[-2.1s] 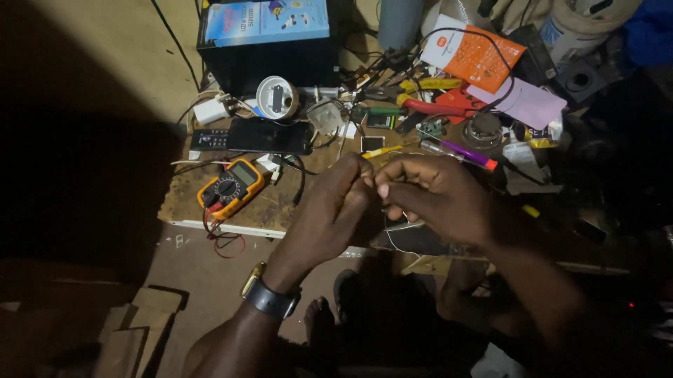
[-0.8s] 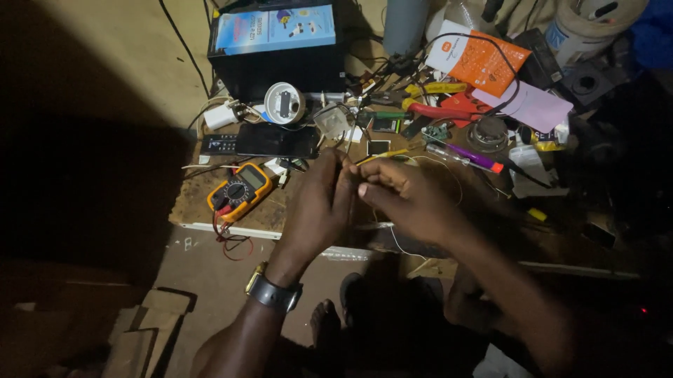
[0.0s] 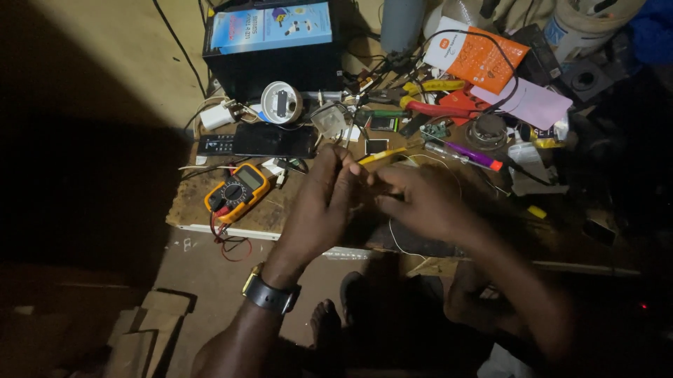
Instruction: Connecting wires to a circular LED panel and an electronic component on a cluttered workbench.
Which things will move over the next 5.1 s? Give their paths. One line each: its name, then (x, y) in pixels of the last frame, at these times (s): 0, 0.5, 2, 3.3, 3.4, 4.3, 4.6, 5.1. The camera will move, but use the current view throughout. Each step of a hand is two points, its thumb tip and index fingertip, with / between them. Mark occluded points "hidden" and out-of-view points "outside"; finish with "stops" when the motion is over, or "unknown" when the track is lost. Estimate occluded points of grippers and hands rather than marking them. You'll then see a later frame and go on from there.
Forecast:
round white LED panel with leads: (346, 231) (340, 234) (377, 198) (381, 208) (382, 209) (365, 205) (364, 194) hidden
left hand: (350, 166)/(356, 172) (344, 172)/(349, 178) (364, 163)/(364, 172) (379, 205)/(392, 186) (380, 200)/(389, 192) (337, 182)/(343, 170) (400, 210)/(401, 194) (398, 211)/(396, 212)
right hand: (377, 201)/(370, 186) (399, 221)/(395, 218) (393, 192)/(400, 188) (387, 205)/(392, 182) (390, 210)/(392, 192) (420, 205)/(412, 206) (404, 211)/(402, 210) (416, 212)/(416, 207)

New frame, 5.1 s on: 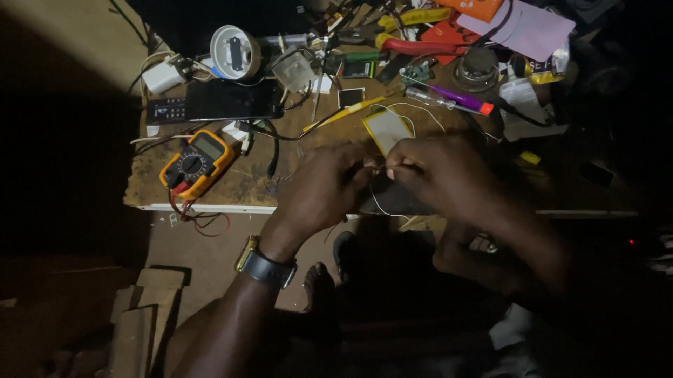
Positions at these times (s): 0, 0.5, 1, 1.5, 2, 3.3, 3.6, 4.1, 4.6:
thin white wire: (377, 204) (377, 204) (377, 204) (395, 169) (406, 168) (398, 146) stops
left hand: (373, 171)/(371, 172) (375, 167)/(379, 159) (358, 156)/(367, 144) (367, 161)/(374, 146) (375, 158)/(385, 153) (370, 152)/(379, 151) (374, 152)/(382, 150) (373, 152)/(373, 146) (372, 154)/(373, 148)
right hand: (394, 170)/(394, 165) (389, 179)/(390, 168) (382, 213)/(389, 203) (388, 180)/(388, 174) (402, 159)/(399, 152) (392, 151)/(385, 150) (394, 151)/(386, 152) (388, 150)/(379, 152) (383, 153)/(371, 151)

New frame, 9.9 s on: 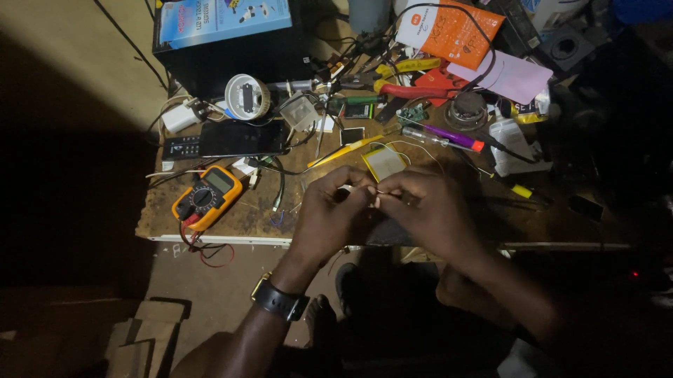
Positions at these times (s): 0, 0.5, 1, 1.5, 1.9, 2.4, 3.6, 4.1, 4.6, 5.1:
thin white wire: (383, 193) (384, 195) (384, 198) (386, 198) (377, 198) (384, 193) hidden (385, 197) (396, 207) (391, 202)
left hand: (374, 186)/(376, 187) (373, 185)/(371, 181) (376, 186)/(375, 183) (368, 184)/(374, 187) (366, 185)/(364, 197) (356, 183)/(370, 183) (361, 207)/(364, 214) (363, 210)/(367, 196) (375, 202)/(368, 207) (357, 192)/(363, 203)
right hand: (378, 198)/(373, 193) (378, 192)/(368, 191) (379, 197)/(375, 197) (379, 194)/(375, 197) (377, 196)/(370, 199) (384, 194)/(379, 191) (373, 207)/(374, 209) (382, 202)/(385, 197) (379, 200)/(378, 204) (376, 194)/(383, 199)

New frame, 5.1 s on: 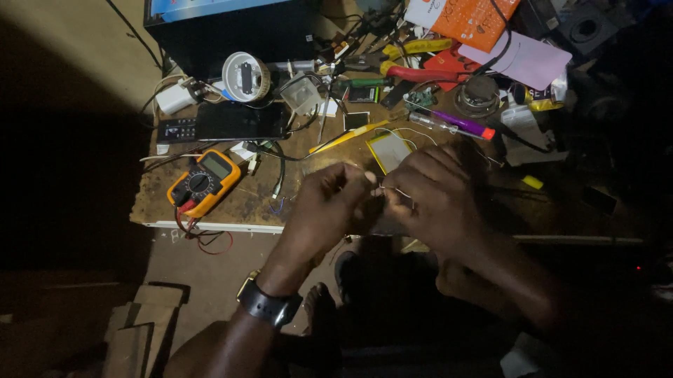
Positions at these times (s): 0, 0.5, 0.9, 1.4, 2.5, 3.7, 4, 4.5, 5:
round white LED panel with leads: (344, 177) (344, 177) (344, 177) hidden hidden (374, 196) (384, 182) (395, 176) (402, 170)
thin white wire: (397, 191) (400, 191) (402, 191) (406, 190) (403, 191) (430, 167) (427, 144) (420, 134) (432, 132)
left hand: (362, 179)/(367, 191) (379, 190)/(375, 183) (384, 182)/(373, 197) (371, 199)/(373, 184) (370, 185)/(373, 177) (383, 225)/(366, 181) (359, 206)/(361, 195) (350, 169)/(360, 172) (325, 144)/(324, 124)
right hand: (383, 182)/(389, 188) (380, 182)/(389, 187) (387, 187)/(392, 197) (387, 186)/(396, 187) (387, 187)/(390, 188) (430, 128)/(422, 130) (431, 104)/(422, 106) (448, 89)/(437, 100) (465, 80)/(454, 90)

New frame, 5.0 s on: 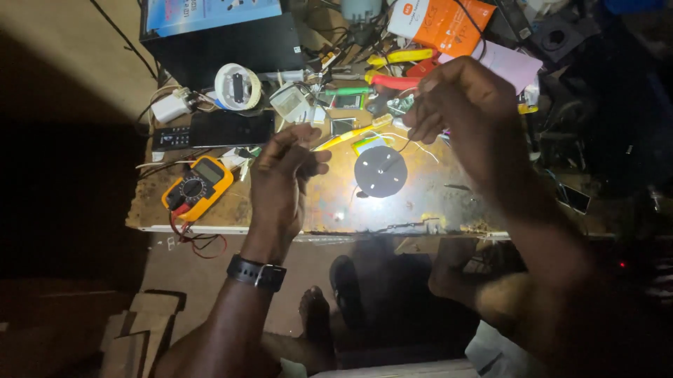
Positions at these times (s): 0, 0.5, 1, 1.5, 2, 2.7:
round white LED panel with leads: (381, 172) (405, 180) (393, 179) (333, 145) (297, 116) (290, 118)
thin white wire: (408, 136) (414, 138) (419, 151) (440, 127) (396, 147) (396, 147)
left hand: (310, 149)/(309, 131) (375, 195)/(363, 147) (399, 213)/(379, 153) (347, 172)/(317, 110) (322, 147)/(292, 98) (313, 152)/(284, 87)
right hand: (432, 88)/(423, 97) (437, 84)/(432, 89) (405, 93)/(399, 107) (449, 67)/(442, 73) (496, 285)/(502, 303) (421, 343)/(414, 341)

